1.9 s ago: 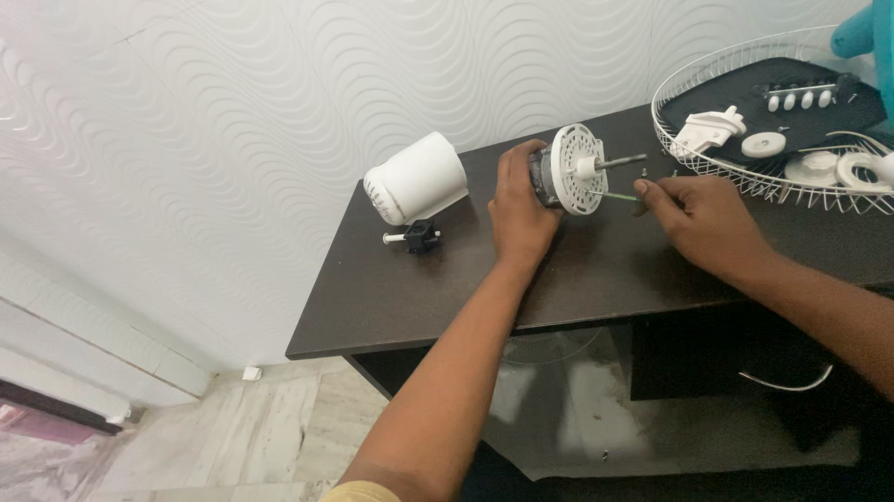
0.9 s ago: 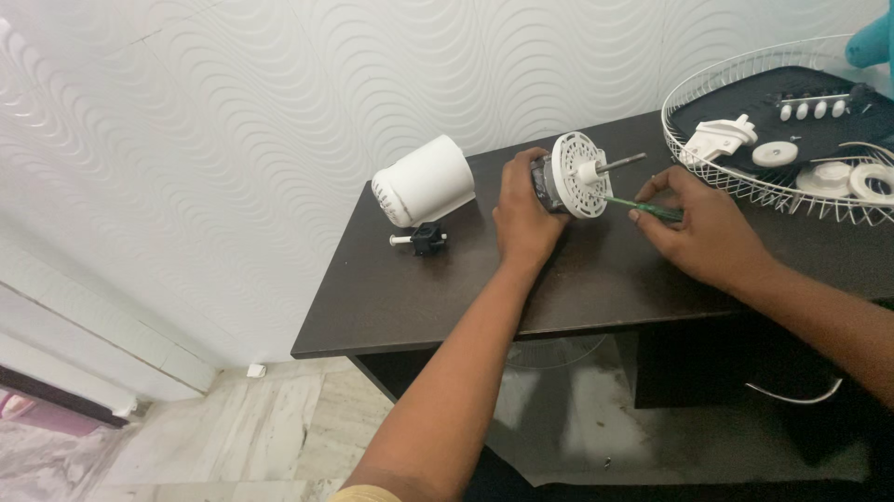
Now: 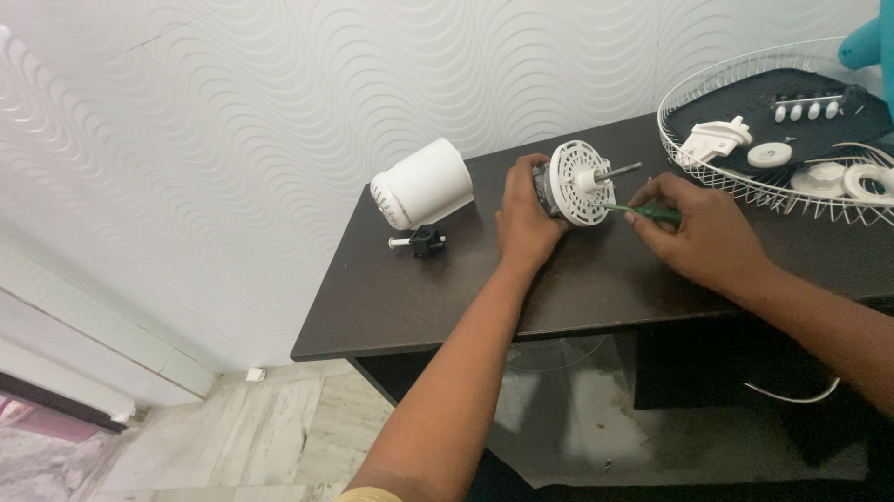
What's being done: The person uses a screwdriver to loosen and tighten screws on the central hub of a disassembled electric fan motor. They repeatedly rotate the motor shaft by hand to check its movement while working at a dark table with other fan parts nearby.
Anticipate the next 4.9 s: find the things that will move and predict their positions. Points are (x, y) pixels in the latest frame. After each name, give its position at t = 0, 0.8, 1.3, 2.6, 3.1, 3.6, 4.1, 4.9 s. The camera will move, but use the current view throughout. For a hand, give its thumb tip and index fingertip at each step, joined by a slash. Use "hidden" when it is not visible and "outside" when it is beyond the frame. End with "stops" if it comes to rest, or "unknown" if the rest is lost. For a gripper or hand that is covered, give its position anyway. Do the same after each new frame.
green-handled screwdriver: (643, 212) (624, 208) (637, 198) (639, 202) (626, 207) (627, 207) (633, 206) (622, 208)
right hand: (630, 219)/(640, 208) (622, 206)/(625, 214) (624, 200)/(626, 190) (628, 216)/(635, 208) (620, 212)/(623, 209) (627, 194)/(616, 220) (622, 216)/(628, 208) (620, 201)/(622, 212)

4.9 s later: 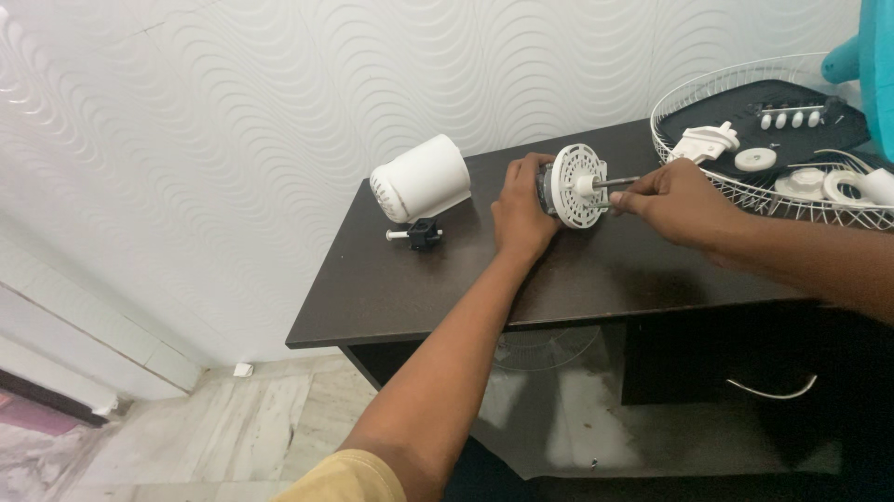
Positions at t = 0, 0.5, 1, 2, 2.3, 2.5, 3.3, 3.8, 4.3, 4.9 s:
fan motor with white perforated cover: (574, 185) (574, 185) (536, 167) (524, 165) (532, 168) (539, 170) (547, 176) (543, 174) (546, 173) (554, 172)
green-handled screwdriver: (616, 206) (621, 207) (633, 193) (607, 229) stops
small metal screw: hidden hidden hidden hidden hidden hidden (609, 186) (615, 164) (551, 154) (552, 178)
left hand: (572, 215)/(551, 164) (570, 214)/(551, 162) (558, 194)/(504, 166) (557, 193)/(508, 159) (559, 193)/(512, 157) (562, 196)/(518, 159) (564, 203)/(525, 163) (561, 197)/(519, 162) (559, 193)/(517, 161) (562, 186)/(527, 154)
right hand: (614, 200)/(616, 211) (625, 198)/(613, 219) (632, 195)/(633, 198) (630, 189)/(626, 192) (619, 203)/(605, 194) (619, 204)/(605, 195) (615, 200)/(612, 186) (622, 168)/(624, 159) (560, 162)/(560, 149) (557, 189)/(564, 179)

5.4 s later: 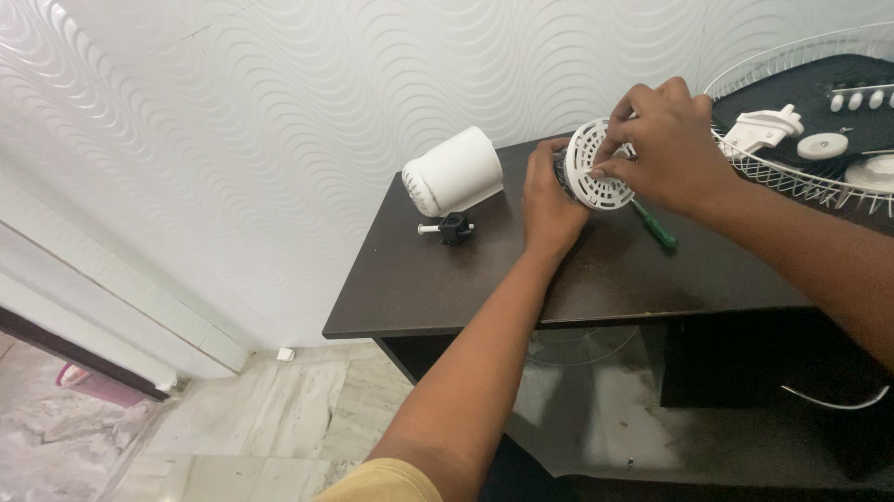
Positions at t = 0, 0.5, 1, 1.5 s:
green-handled screwdriver: (655, 226) (655, 226) (658, 221) (675, 166)
right hand: (594, 181)/(607, 166) (610, 171)/(623, 146) (664, 240)/(693, 221) (699, 178)/(696, 157)

